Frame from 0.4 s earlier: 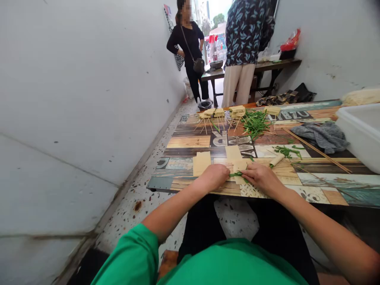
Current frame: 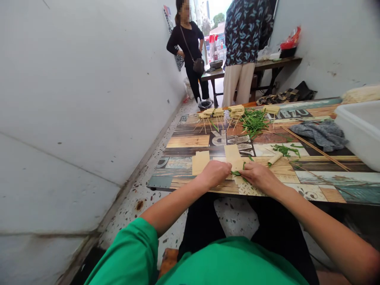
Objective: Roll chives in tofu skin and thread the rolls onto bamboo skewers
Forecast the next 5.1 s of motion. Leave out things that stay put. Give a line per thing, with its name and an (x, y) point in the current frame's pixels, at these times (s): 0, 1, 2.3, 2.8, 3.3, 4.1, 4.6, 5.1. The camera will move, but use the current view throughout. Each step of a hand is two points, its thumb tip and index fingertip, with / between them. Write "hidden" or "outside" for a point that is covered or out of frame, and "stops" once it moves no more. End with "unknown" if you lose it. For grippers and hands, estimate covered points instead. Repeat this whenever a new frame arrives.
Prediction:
bunch of cut chives: (236, 173) (245, 171) stops
left hand: (226, 169)/(225, 171) (240, 176)/(238, 180) (241, 177)/(241, 181) (242, 177)/(242, 181) (243, 177)/(241, 181) (242, 177)/(241, 181) (242, 179)/(242, 179) (241, 179)/(241, 182)
right hand: (241, 174)/(242, 178) (250, 168)/(244, 166) (249, 169)/(242, 171) (248, 171)/(242, 166) (242, 164)/(240, 164) (248, 175)/(247, 173) (244, 180)/(244, 181) (262, 132)/(255, 130)

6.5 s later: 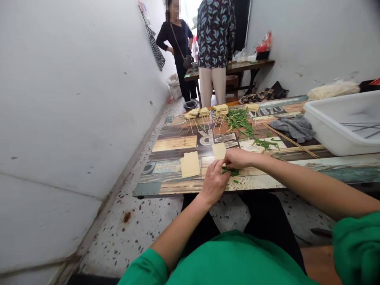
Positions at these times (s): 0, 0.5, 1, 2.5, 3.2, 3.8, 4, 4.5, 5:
bunch of cut chives: (227, 168) (231, 168) (235, 165) hidden hidden hidden hidden hidden hidden
left hand: (228, 173)/(229, 175) (231, 175)/(232, 176) (233, 174)/(232, 178) (230, 176)/(229, 179) (230, 176)/(229, 178) (231, 177)/(230, 181) (233, 180)/(231, 180) (228, 173)/(230, 174) (229, 175)/(230, 174)
right hand: (230, 166)/(230, 169) (235, 176)/(234, 175) (236, 181)/(237, 181) (233, 163)/(232, 168) (232, 171)/(233, 173) (233, 179)/(235, 182) (232, 174)/(234, 176) (230, 171)/(231, 174) (229, 173)/(229, 173)

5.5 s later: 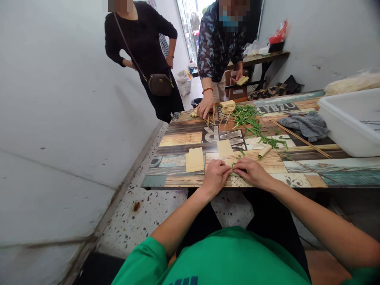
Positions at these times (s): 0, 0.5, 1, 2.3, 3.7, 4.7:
left hand: (231, 169)/(232, 169) (235, 176)/(234, 176) (237, 175)/(235, 177) (234, 170)/(233, 173) (230, 167)/(229, 172) (230, 163)/(230, 164)
right hand: (234, 170)/(233, 173) (235, 169)/(234, 173) (236, 174)/(238, 176) (235, 172)/(234, 174) (233, 167)/(236, 169) (231, 162)/(234, 165)

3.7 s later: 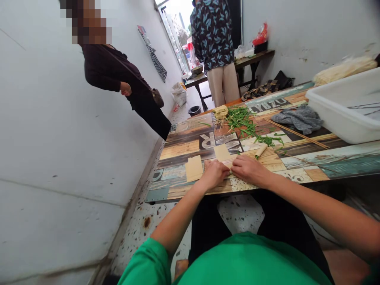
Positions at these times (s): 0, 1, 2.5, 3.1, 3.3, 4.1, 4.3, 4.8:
tofu skin chive roll: (261, 150) (261, 150) (245, 178) (243, 181) (242, 180) (235, 171) (234, 170) (235, 167)
bamboo skewer: hidden hidden (260, 185) (255, 188) (254, 187) (245, 176) (243, 174) (246, 173)
left hand: (229, 172)/(229, 176) (229, 166)/(228, 168) (232, 164)/(230, 169) (232, 164)/(230, 168) (232, 164)/(230, 168) (233, 165)/(231, 170) (232, 164)/(231, 169) (237, 170)/(232, 165)
right hand: (232, 170)/(235, 172) (229, 166)/(233, 168) (275, 195)/(268, 195) (268, 197)/(264, 199) (266, 196)/(263, 198) (257, 183)/(256, 188) (254, 178)/(254, 184) (254, 178)/(253, 182)

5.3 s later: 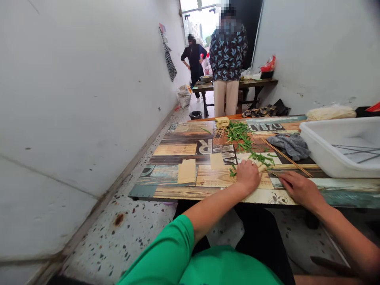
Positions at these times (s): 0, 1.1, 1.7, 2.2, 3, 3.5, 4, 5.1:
bunch of cut chives: hidden hidden hidden hidden (251, 130) (248, 131) (250, 129) (221, 170)
left hand: (260, 170)/(254, 167) (220, 180)/(223, 173) (220, 179)/(223, 174) (220, 180)/(222, 173) (221, 182)/(221, 176) (221, 181)/(221, 176) (219, 178)/(222, 175) (218, 170)/(219, 167)
right hand: (279, 176)/(274, 175) (229, 127)/(229, 126) (242, 134)/(242, 131) (238, 125)/(242, 127) (252, 129)/(256, 131) (251, 132)/(253, 133) (244, 129)/(258, 128) (218, 172)/(219, 170)

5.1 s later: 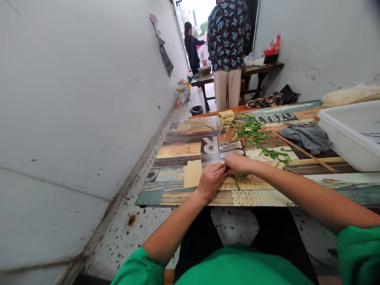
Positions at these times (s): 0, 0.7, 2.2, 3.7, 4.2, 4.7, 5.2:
left hand: (228, 172)/(229, 168) (230, 173)/(228, 177) (224, 174)/(226, 178) (229, 175)/(227, 180) (234, 181)/(229, 180) (233, 176)/(227, 183) (230, 176)/(231, 177)
right hand: (227, 173)/(228, 171) (241, 177)/(244, 180) (228, 178)/(231, 178) (233, 175)/(230, 172) (231, 177)/(233, 177) (233, 178)/(231, 177) (230, 174)/(233, 177)

